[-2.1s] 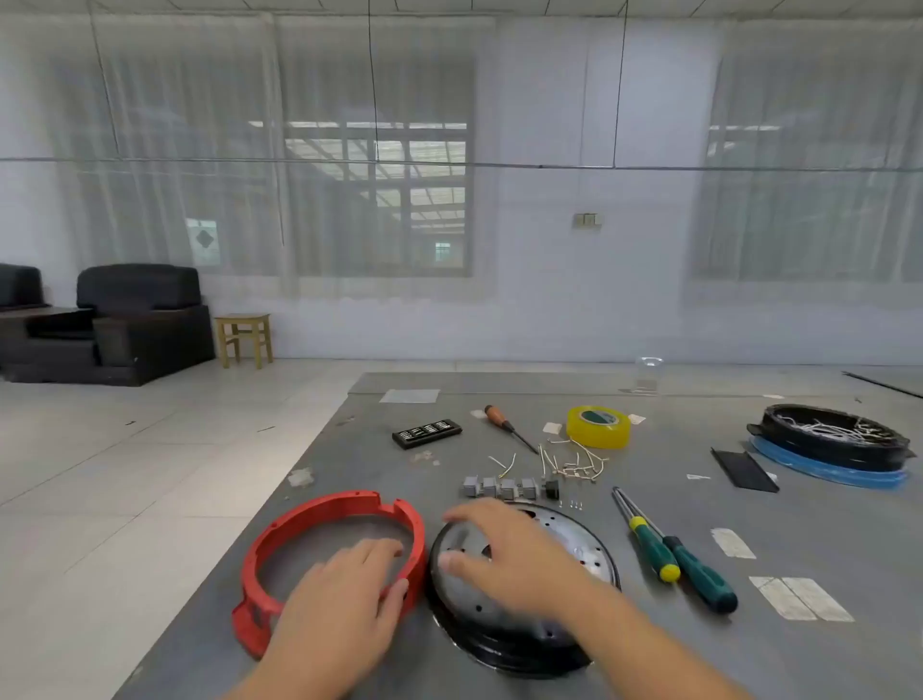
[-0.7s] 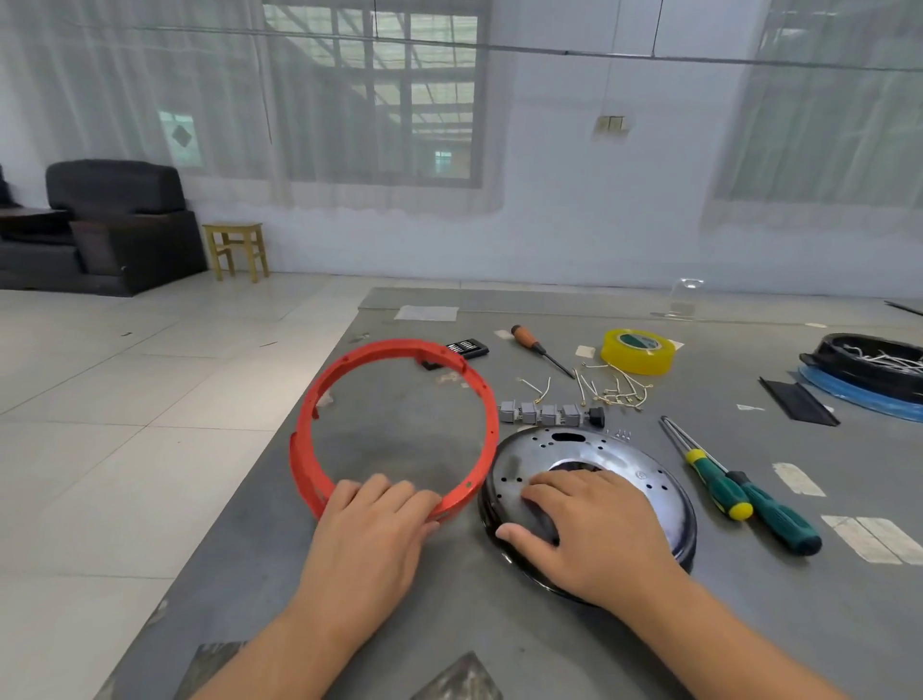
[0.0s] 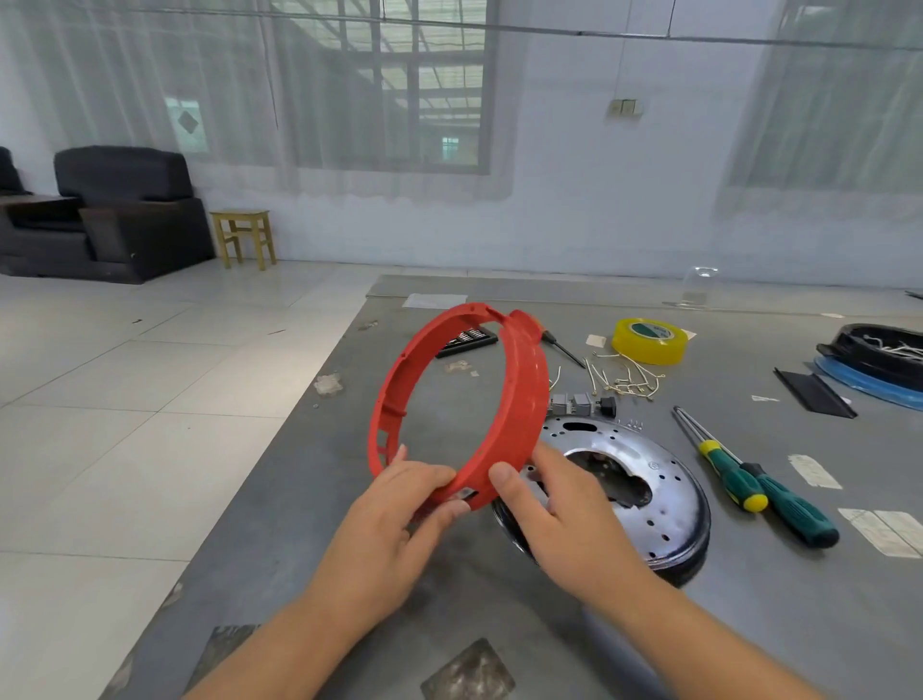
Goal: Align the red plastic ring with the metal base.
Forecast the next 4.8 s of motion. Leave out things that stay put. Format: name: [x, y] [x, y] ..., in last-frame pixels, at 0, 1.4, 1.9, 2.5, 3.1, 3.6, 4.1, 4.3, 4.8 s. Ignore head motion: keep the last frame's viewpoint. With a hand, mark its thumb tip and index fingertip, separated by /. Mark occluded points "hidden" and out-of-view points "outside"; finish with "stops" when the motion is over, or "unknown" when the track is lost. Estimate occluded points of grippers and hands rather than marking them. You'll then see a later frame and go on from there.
red plastic ring: [460, 407] [386, 473] [381, 475] [381, 477] [451, 490] [470, 496] stops
round metal base with black rim: [603, 494] [603, 494] [603, 494] [596, 489] [535, 428] [483, 397] [474, 344] [466, 373] [480, 410]
left hand: [463, 498]/[463, 486] [303, 457]/[298, 442] [282, 482]/[286, 444] [295, 472]/[298, 435] [407, 494]/[371, 428] [396, 413]/[412, 368] [397, 373]/[400, 374] [373, 359]/[388, 365] [388, 390]/[403, 394]
right hand: [496, 463]/[484, 460] [432, 543]/[412, 532] [448, 542]/[421, 488] [514, 537]/[566, 488] [483, 515]/[519, 427] [477, 477]/[497, 372] [558, 368]/[550, 353] [550, 382]/[535, 374] [571, 406]/[558, 394]

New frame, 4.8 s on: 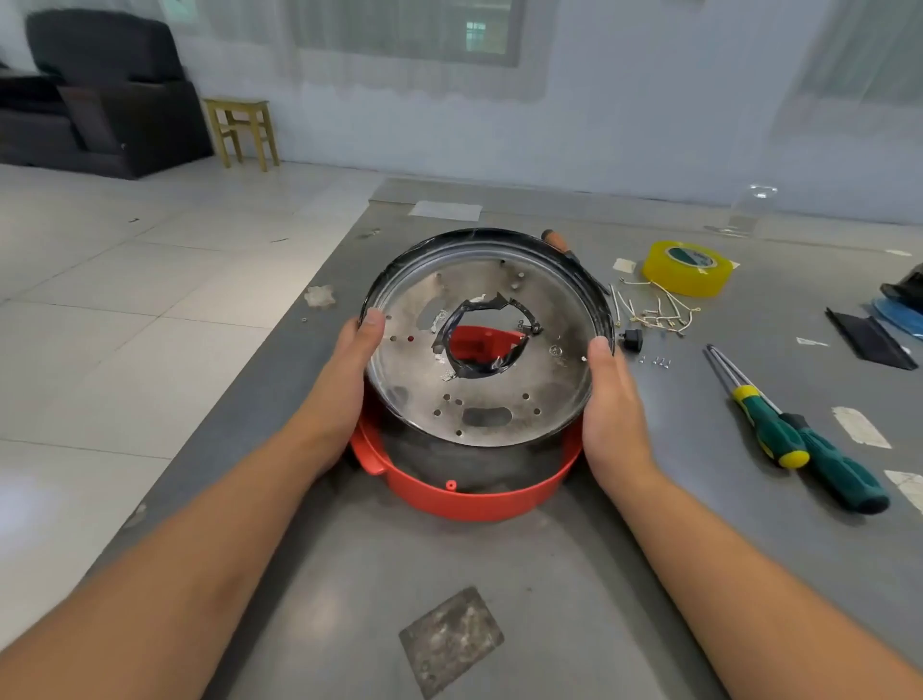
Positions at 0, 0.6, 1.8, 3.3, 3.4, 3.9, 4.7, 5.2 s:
round metal base with black rim: [487, 336] [494, 344] [488, 377] [468, 361] [466, 359] stops
left hand: [377, 305]/[398, 312] [384, 303]/[421, 328] [373, 343]/[396, 319] [452, 446]/[442, 423] [458, 443]/[444, 421] [433, 435]/[426, 430] [431, 431]/[426, 426] [435, 434]/[433, 424]
right hand: [596, 338]/[580, 323] [607, 334]/[571, 336] [577, 382]/[567, 339] [484, 440]/[495, 427] [491, 436]/[500, 425] [485, 434]/[478, 424] [498, 432]/[487, 425] [511, 434]/[491, 423]

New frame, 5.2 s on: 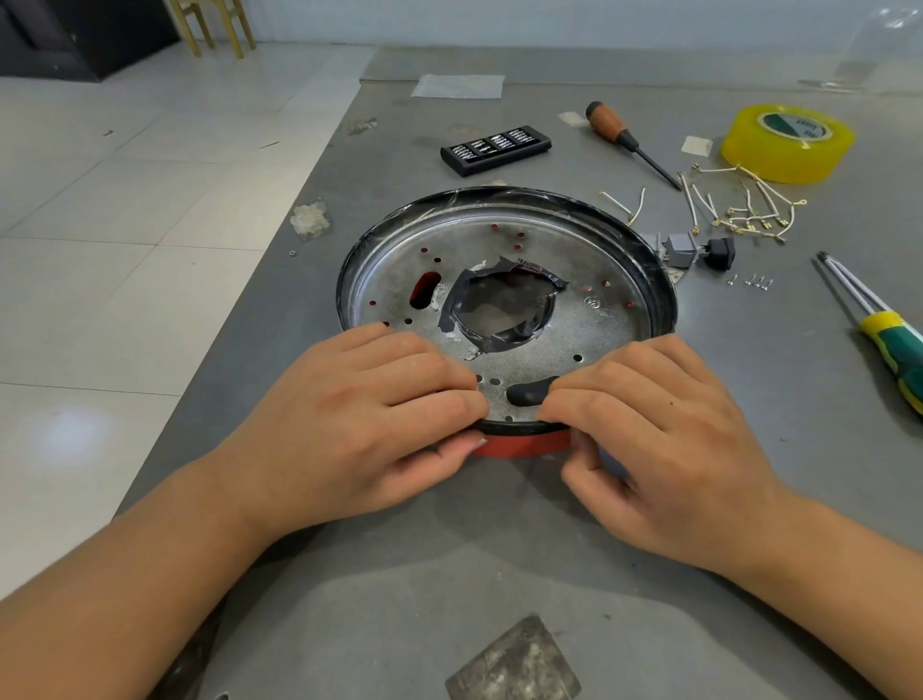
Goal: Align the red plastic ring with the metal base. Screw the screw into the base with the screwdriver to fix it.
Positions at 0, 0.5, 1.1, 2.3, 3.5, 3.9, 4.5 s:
left hand: [471, 418]/[468, 399] [474, 399]/[481, 370] [478, 413]/[490, 385] [476, 416]/[482, 395] [512, 422]/[467, 405] [521, 426]/[465, 410] [545, 432]/[467, 415]
right hand: [576, 412]/[547, 398] [552, 412]/[559, 350] [555, 413]/[571, 397] [557, 410]/[561, 406] [559, 410]/[567, 403] [694, 338]/[688, 302] [779, 304]/[792, 291]

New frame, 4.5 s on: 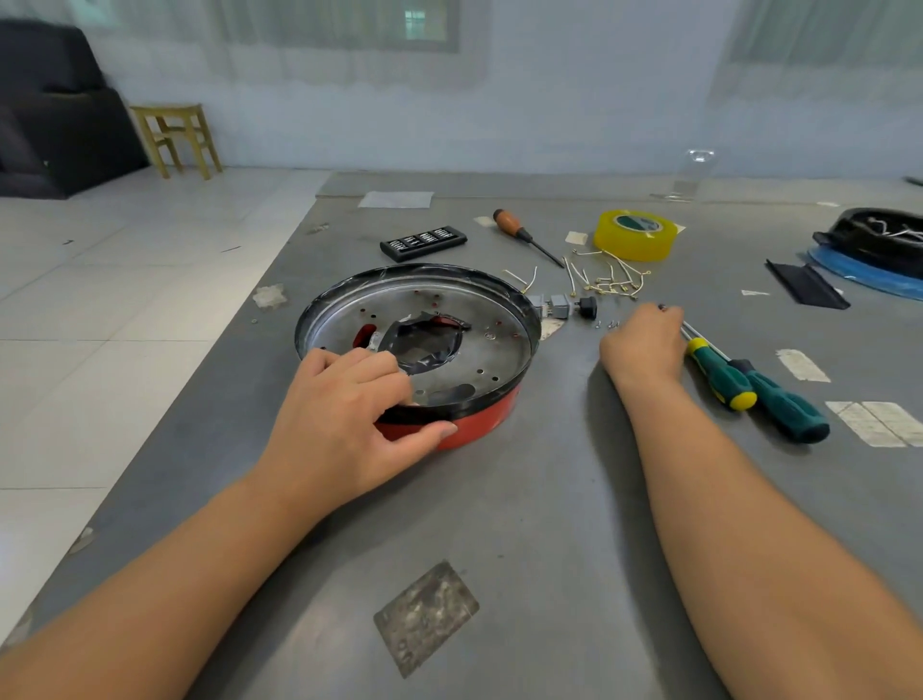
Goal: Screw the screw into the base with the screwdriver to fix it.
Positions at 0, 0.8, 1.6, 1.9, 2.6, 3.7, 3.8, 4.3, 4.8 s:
small silver screw: hidden hidden [424, 382] [428, 392] [424, 407] [419, 409] [420, 408] [419, 408] hidden
left hand: [447, 420]/[392, 418] [438, 427]/[396, 420] [420, 421]/[388, 422] [421, 422]/[395, 423] [421, 424]/[394, 422] [421, 422]/[390, 421] [421, 422]/[392, 420] [421, 423]/[392, 418] [425, 421]/[408, 408]
right hand: [630, 338]/[639, 329] [605, 304]/[604, 306] [433, 371]/[419, 375] [436, 388]/[429, 385] [425, 400]/[423, 397] [419, 410]/[420, 402] stops

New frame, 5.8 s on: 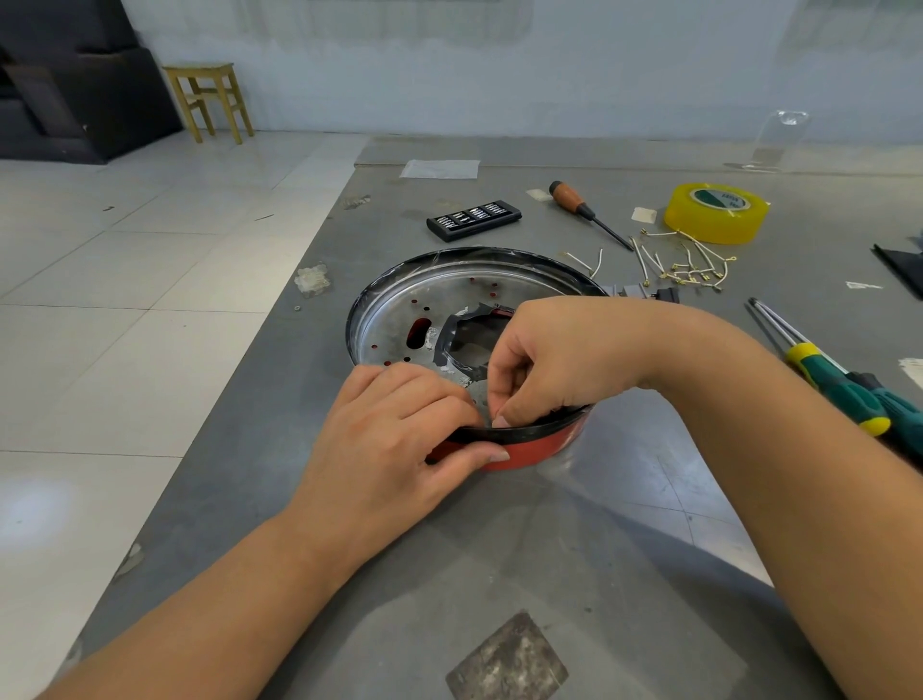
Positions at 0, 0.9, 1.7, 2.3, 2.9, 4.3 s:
green and yellow screwdriver: [824, 372] [824, 372] [824, 372] [811, 364] [673, 348] [577, 252]
left hand: [503, 441]/[471, 425] [500, 441]/[472, 423] [510, 441]/[494, 413] [504, 443]/[489, 410] [483, 400]/[485, 336] [512, 445]/[480, 407]
right hand: [489, 418]/[495, 420] [490, 401]/[496, 407] [709, 307]/[706, 303] [809, 384]/[810, 370] [675, 355]/[669, 315] [556, 228]/[614, 154]

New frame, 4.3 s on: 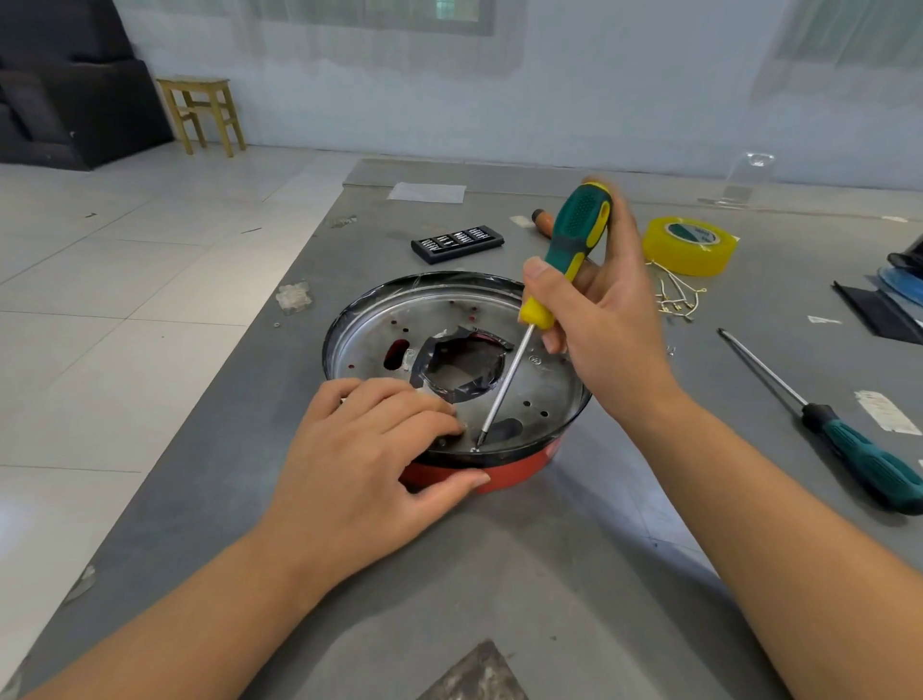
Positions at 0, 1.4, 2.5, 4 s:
green and yellow screwdriver: [552, 281] [541, 268] [491, 305] [524, 309]
left hand: [483, 470]/[454, 430] [483, 468]/[467, 444] stops
right hand: [531, 260]/[586, 192] [494, 275]/[563, 155] [443, 192]/[446, 169] [461, 192]/[465, 177]

